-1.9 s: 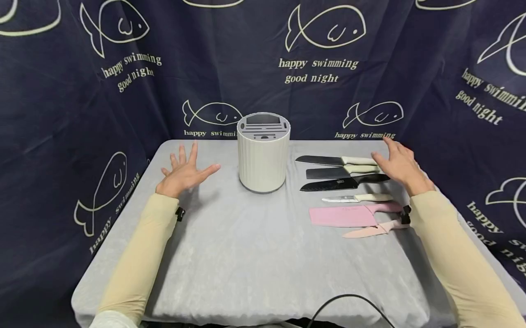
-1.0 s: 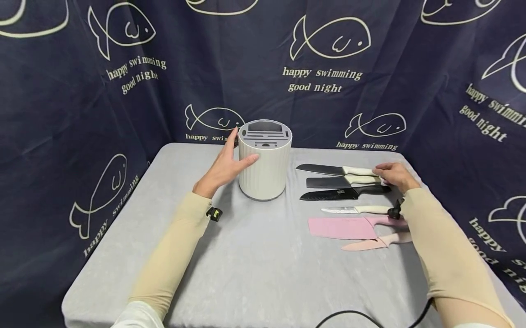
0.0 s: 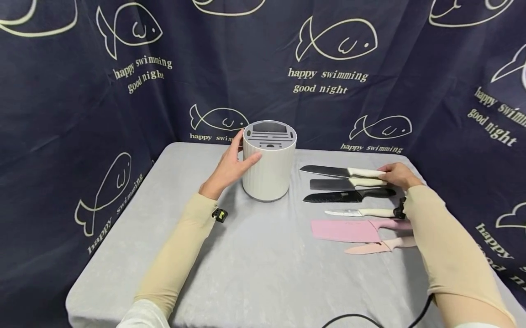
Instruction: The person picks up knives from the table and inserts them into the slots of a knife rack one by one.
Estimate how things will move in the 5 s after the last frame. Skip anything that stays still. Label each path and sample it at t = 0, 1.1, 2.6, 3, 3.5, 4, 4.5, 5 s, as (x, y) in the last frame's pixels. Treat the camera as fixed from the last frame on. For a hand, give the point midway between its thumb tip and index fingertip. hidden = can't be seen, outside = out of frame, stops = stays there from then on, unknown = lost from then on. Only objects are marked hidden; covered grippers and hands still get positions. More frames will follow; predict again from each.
white-handled santoku knife: (346, 172) (347, 147) (317, 86) (302, 96) (281, 107) (275, 110) (265, 114) (263, 114)
right hand: (385, 174) (387, 125) (369, 38) (340, 51) (305, 74) (288, 88) (272, 94) (268, 94)

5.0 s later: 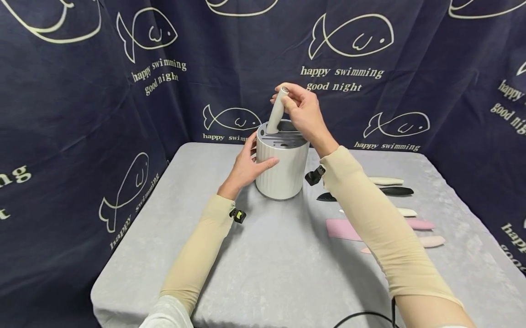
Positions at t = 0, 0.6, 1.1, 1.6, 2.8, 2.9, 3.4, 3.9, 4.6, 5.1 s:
cream-handled square-tipped knife: (377, 181) (377, 181) (377, 181) (377, 181) (367, 182) (367, 182) (369, 167) (358, 154) (386, 107) (373, 85)
right hand: (283, 93) (310, 87) (388, 123) (402, 166) (403, 182) (404, 181) (406, 152) (392, 128) (439, 73) (433, 40)

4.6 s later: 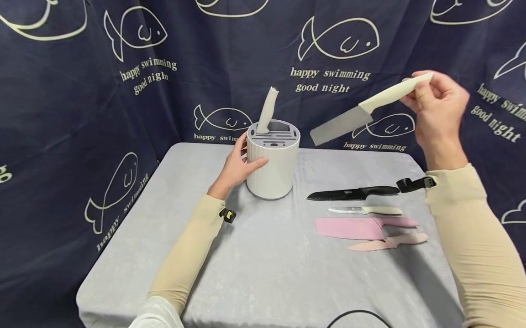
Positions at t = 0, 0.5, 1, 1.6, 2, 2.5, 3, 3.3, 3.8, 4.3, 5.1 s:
cream-handled square-tipped knife: (366, 108) (356, 86) (327, 89) (307, 100) (295, 100) (275, 112) (275, 114) (280, 114) (275, 114) stops
right hand: (420, 76) (412, 45) (374, 49) (340, 61) (320, 64) (298, 95) (294, 99) (302, 99) (357, 123) (389, 162) (397, 191)

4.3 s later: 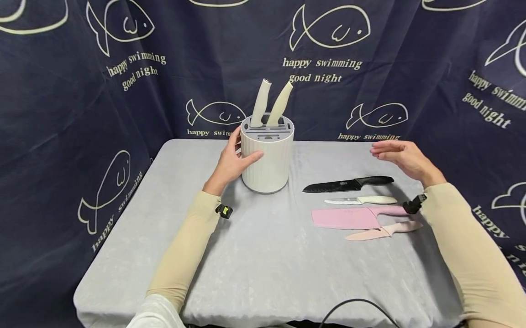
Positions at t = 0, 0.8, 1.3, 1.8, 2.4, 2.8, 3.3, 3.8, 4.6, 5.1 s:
black knife: (350, 185) (350, 185) (354, 187) (371, 165) (347, 142) (351, 123) (374, 81) (326, 71) (294, 80) (273, 92)
right hand: (382, 151) (389, 180) (390, 181) (398, 151) (377, 110) (404, 78) (460, 21) (387, 12) (330, 32) (294, 56)

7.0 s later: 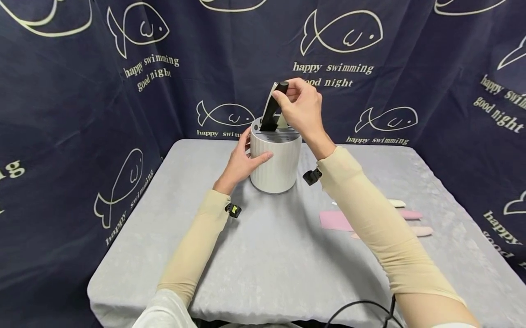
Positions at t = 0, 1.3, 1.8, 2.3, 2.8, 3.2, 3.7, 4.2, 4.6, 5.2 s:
small white-handled paring knife: (397, 203) (397, 203) (397, 203) (397, 203) (397, 203) (397, 203) (397, 203) (375, 200) (374, 200) (368, 181)
right hand: (282, 90) (277, 101) (275, 100) (315, 90) (371, 143) (395, 178) (401, 193) (400, 204) (401, 205) (392, 165)

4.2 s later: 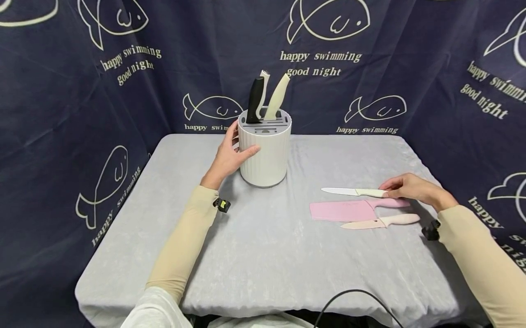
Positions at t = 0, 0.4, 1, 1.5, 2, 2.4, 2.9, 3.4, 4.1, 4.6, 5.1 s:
small white-handled paring knife: (358, 192) (357, 192) (350, 174) (335, 120) (311, 92) (303, 91) (291, 99) (285, 106) stops
right hand: (388, 194) (389, 195) (380, 156) (374, 97) (342, 66) (328, 66) (306, 82) (296, 95) (296, 98) (343, 106) (394, 149)

